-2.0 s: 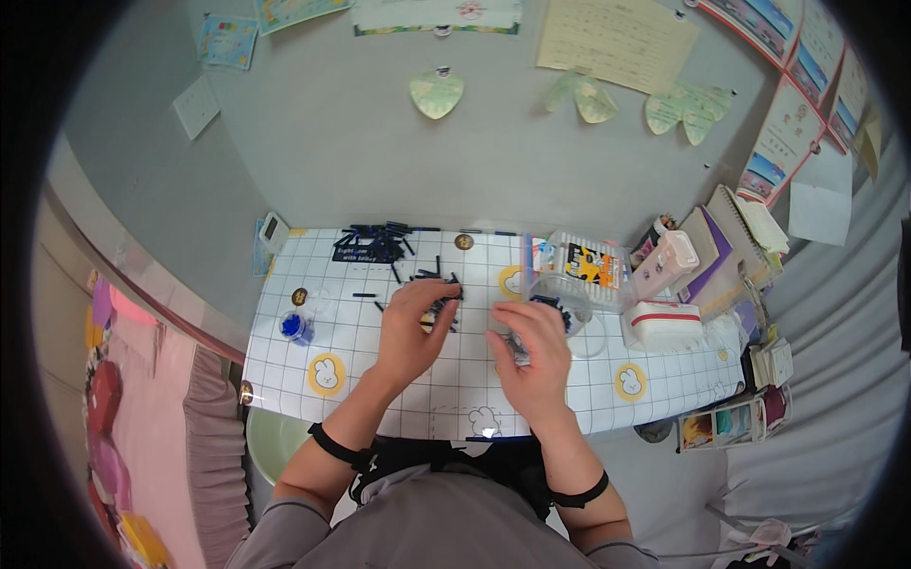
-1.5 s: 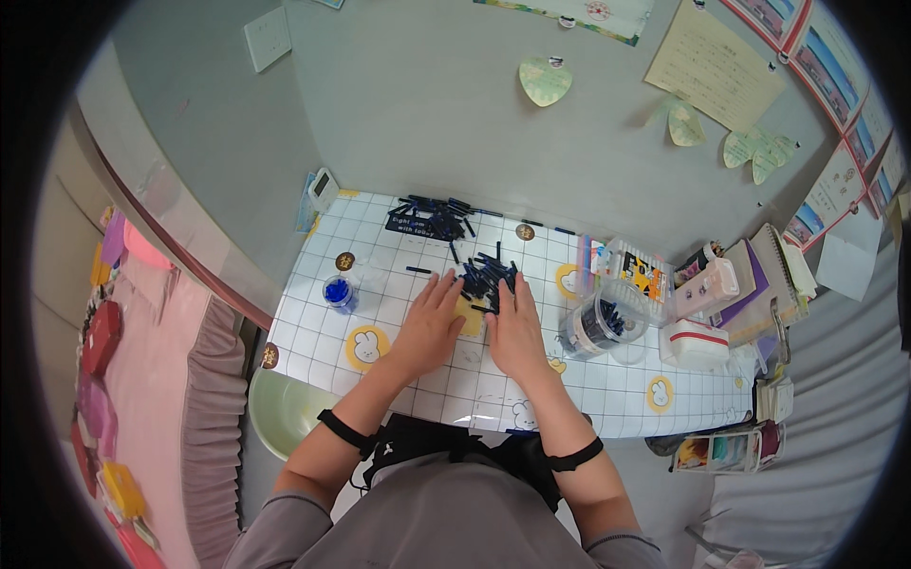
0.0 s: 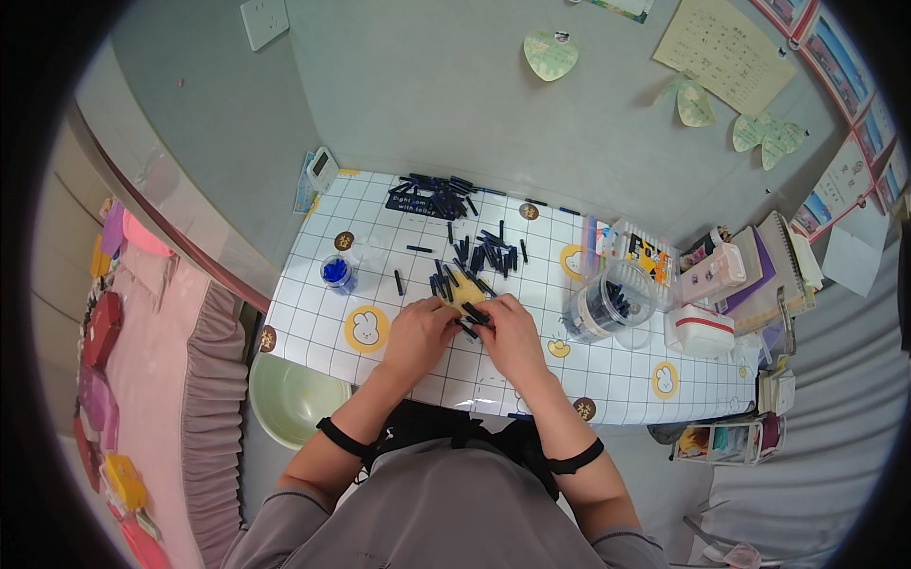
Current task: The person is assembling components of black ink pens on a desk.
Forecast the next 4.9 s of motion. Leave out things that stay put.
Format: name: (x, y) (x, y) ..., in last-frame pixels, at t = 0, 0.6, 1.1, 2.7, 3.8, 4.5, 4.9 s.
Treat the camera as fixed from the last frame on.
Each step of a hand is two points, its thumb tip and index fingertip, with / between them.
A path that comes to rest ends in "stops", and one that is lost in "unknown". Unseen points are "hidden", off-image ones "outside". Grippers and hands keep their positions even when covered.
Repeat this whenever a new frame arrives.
bunch of dark ink cartridges: (471, 320) (480, 325) (495, 327) (472, 320) (492, 344) (491, 353) (493, 353)
left hand: (455, 327)/(456, 313) (471, 329)/(465, 322) (495, 342)/(484, 321) (468, 325)/(471, 318) (485, 348)/(486, 335) (486, 358)/(489, 345) (486, 358)/(488, 344)
right hand: (478, 324)/(480, 304) (486, 331)/(492, 324) (506, 327)/(512, 324) (516, 333)/(514, 326) (494, 351)/(500, 337) (499, 355)/(501, 344) (500, 356)/(503, 344)

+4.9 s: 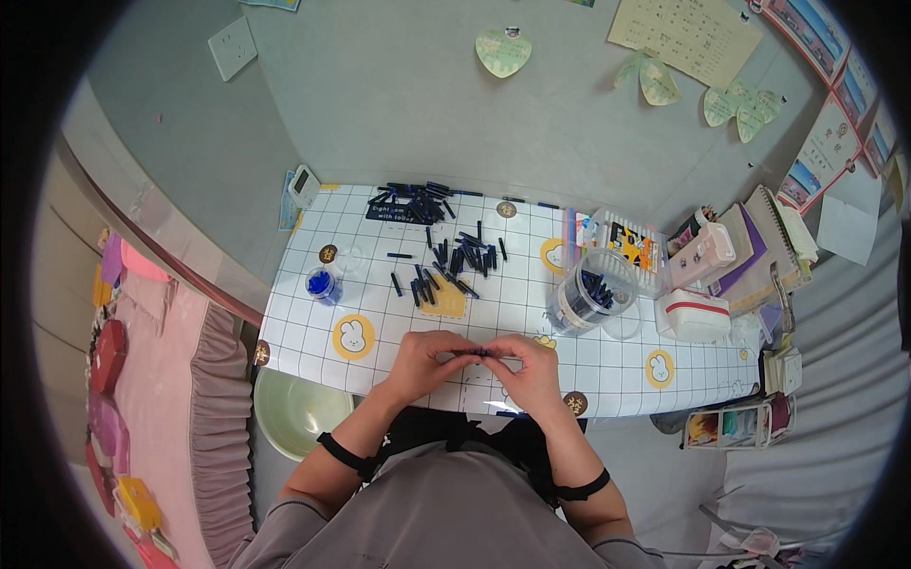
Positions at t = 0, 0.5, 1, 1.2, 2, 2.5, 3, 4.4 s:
bunch of dark ink cartridges: (480, 353) (479, 356) (540, 333) (592, 303) hidden hidden hidden hidden
bunch of dark ink cartridges: hidden hidden hidden hidden hidden (425, 287) (421, 292) (463, 329)
left hand: (473, 358)/(474, 344) (476, 363)/(474, 350) (532, 335)/(541, 319) (566, 309)/(573, 294) (531, 262)/(541, 227) (387, 299)/(396, 260) (402, 298)/(410, 278) (433, 314)/(440, 305)
right hand: (487, 355)/(488, 343) (485, 359)/(486, 347) (552, 338)/(557, 324) (604, 312)/(615, 294) (602, 283)/(615, 261) (448, 312)/(450, 282) (426, 307)/(431, 281) (478, 335)/(474, 316)

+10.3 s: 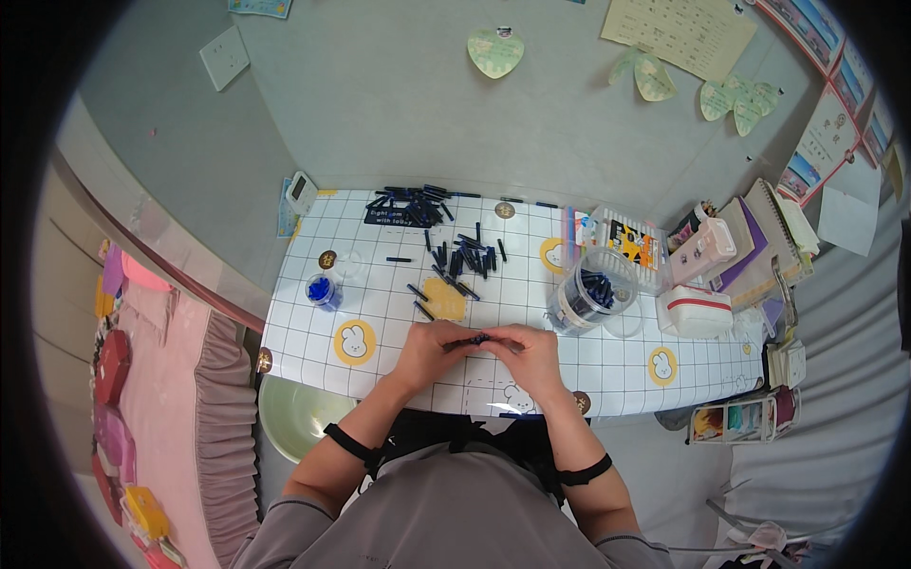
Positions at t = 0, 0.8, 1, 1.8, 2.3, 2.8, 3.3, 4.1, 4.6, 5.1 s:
bunch of dark ink cartridges: (477, 340) (573, 311) (604, 289) hidden hidden hidden hidden hidden hidden hidden
bunch of dark ink cartridges: hidden hidden hidden hidden (425, 306) (446, 323) (448, 330) (445, 330) (479, 316) (482, 334)
left hand: (473, 345)/(476, 329) (560, 314)/(566, 295) (585, 293)/(591, 276) (496, 258)/(497, 227) (406, 306)/(409, 271) (429, 328)/(442, 311) (437, 331)/(442, 322) (433, 339)/(430, 330) (471, 324)/(465, 315) (473, 339)/(472, 327)
right hand: (485, 341)/(486, 328) (585, 322)/(593, 305) (617, 300)/(626, 286) (567, 285)/(584, 255) (455, 300)/(466, 261) (461, 323)/(448, 289) (479, 316)/(481, 296) (465, 321)/(461, 313) (483, 324)/(485, 316) (486, 338)/(488, 327)

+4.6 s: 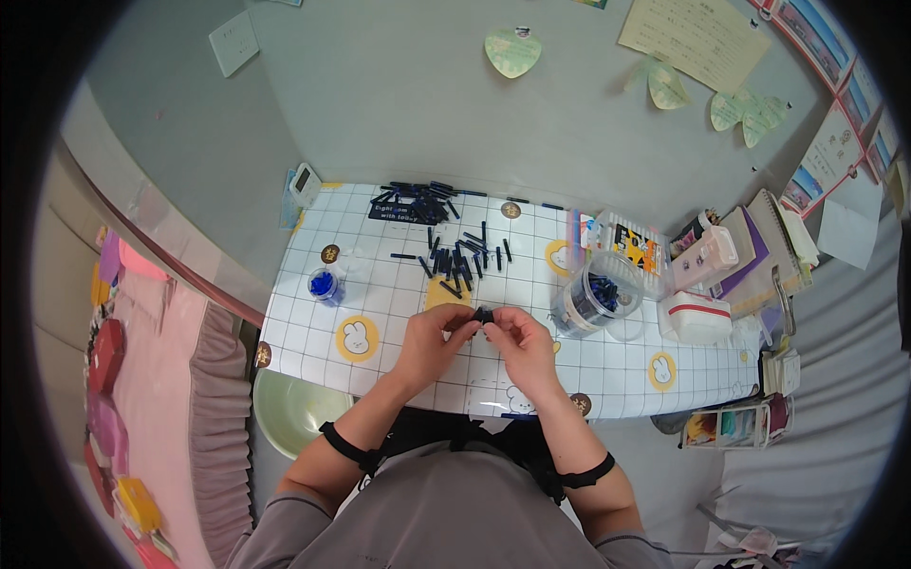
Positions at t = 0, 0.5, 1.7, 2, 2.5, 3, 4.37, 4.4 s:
bunch of dark ink cartridges: (483, 316) (485, 334) (481, 345) (479, 348) (493, 351) (595, 300) hidden hidden
left hand: (474, 323)/(469, 314) (476, 339)/(475, 326) (473, 350)/(474, 337) (472, 354)/(474, 340) (490, 355)/(492, 344) (578, 297)/(588, 283) (445, 267)/(433, 230) (443, 271)/(431, 232)
right hand: (487, 324)/(489, 316) (488, 338)/(491, 327) (486, 351)/(488, 334) (483, 351)/(485, 339) (498, 352)/(503, 340) (605, 312)/(612, 298) (474, 285)/(491, 246) (473, 283)/(491, 244)

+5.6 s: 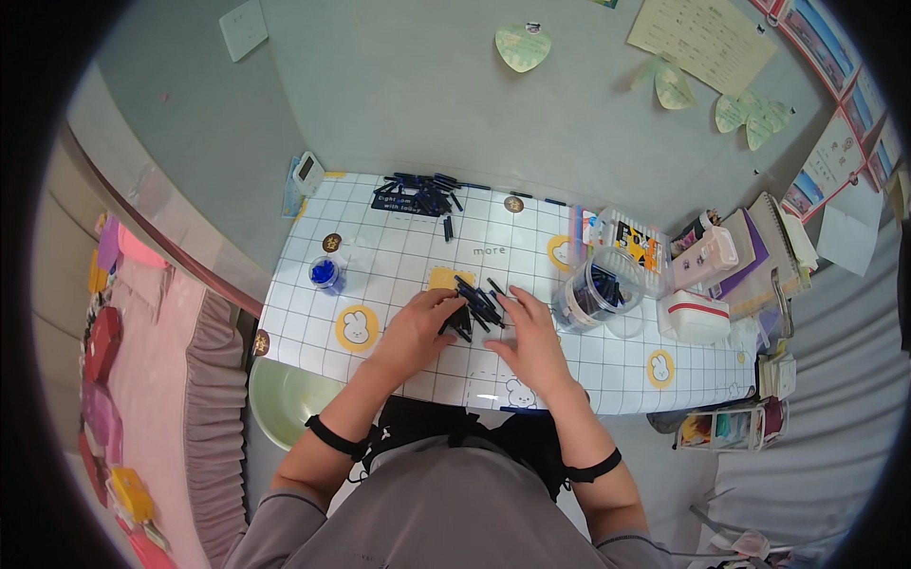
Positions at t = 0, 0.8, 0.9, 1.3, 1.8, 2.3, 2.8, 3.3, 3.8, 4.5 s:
bunch of dark ink cartridges: hidden (424, 331) (435, 329) (444, 323) (445, 331) (441, 321) (446, 318) (422, 308) (435, 310) (489, 347)
left hand: (449, 333)/(463, 299) (421, 335)/(417, 326) (433, 332)/(429, 323) (442, 325)/(438, 319) (440, 335)/(442, 324) (438, 329)/(437, 316) (446, 325)/(444, 314) (420, 314)/(419, 305) (425, 316)/(425, 305) (486, 354)/(487, 339)
right hand: (492, 341)/(502, 294) (471, 343)/(479, 332) (476, 337)/(483, 330) (487, 331)/(491, 324) (459, 330)/(456, 317) (469, 313)/(451, 300) (471, 322)/(458, 309) (462, 325)/(456, 325) (455, 314)/(451, 306) (497, 352)/(503, 340)

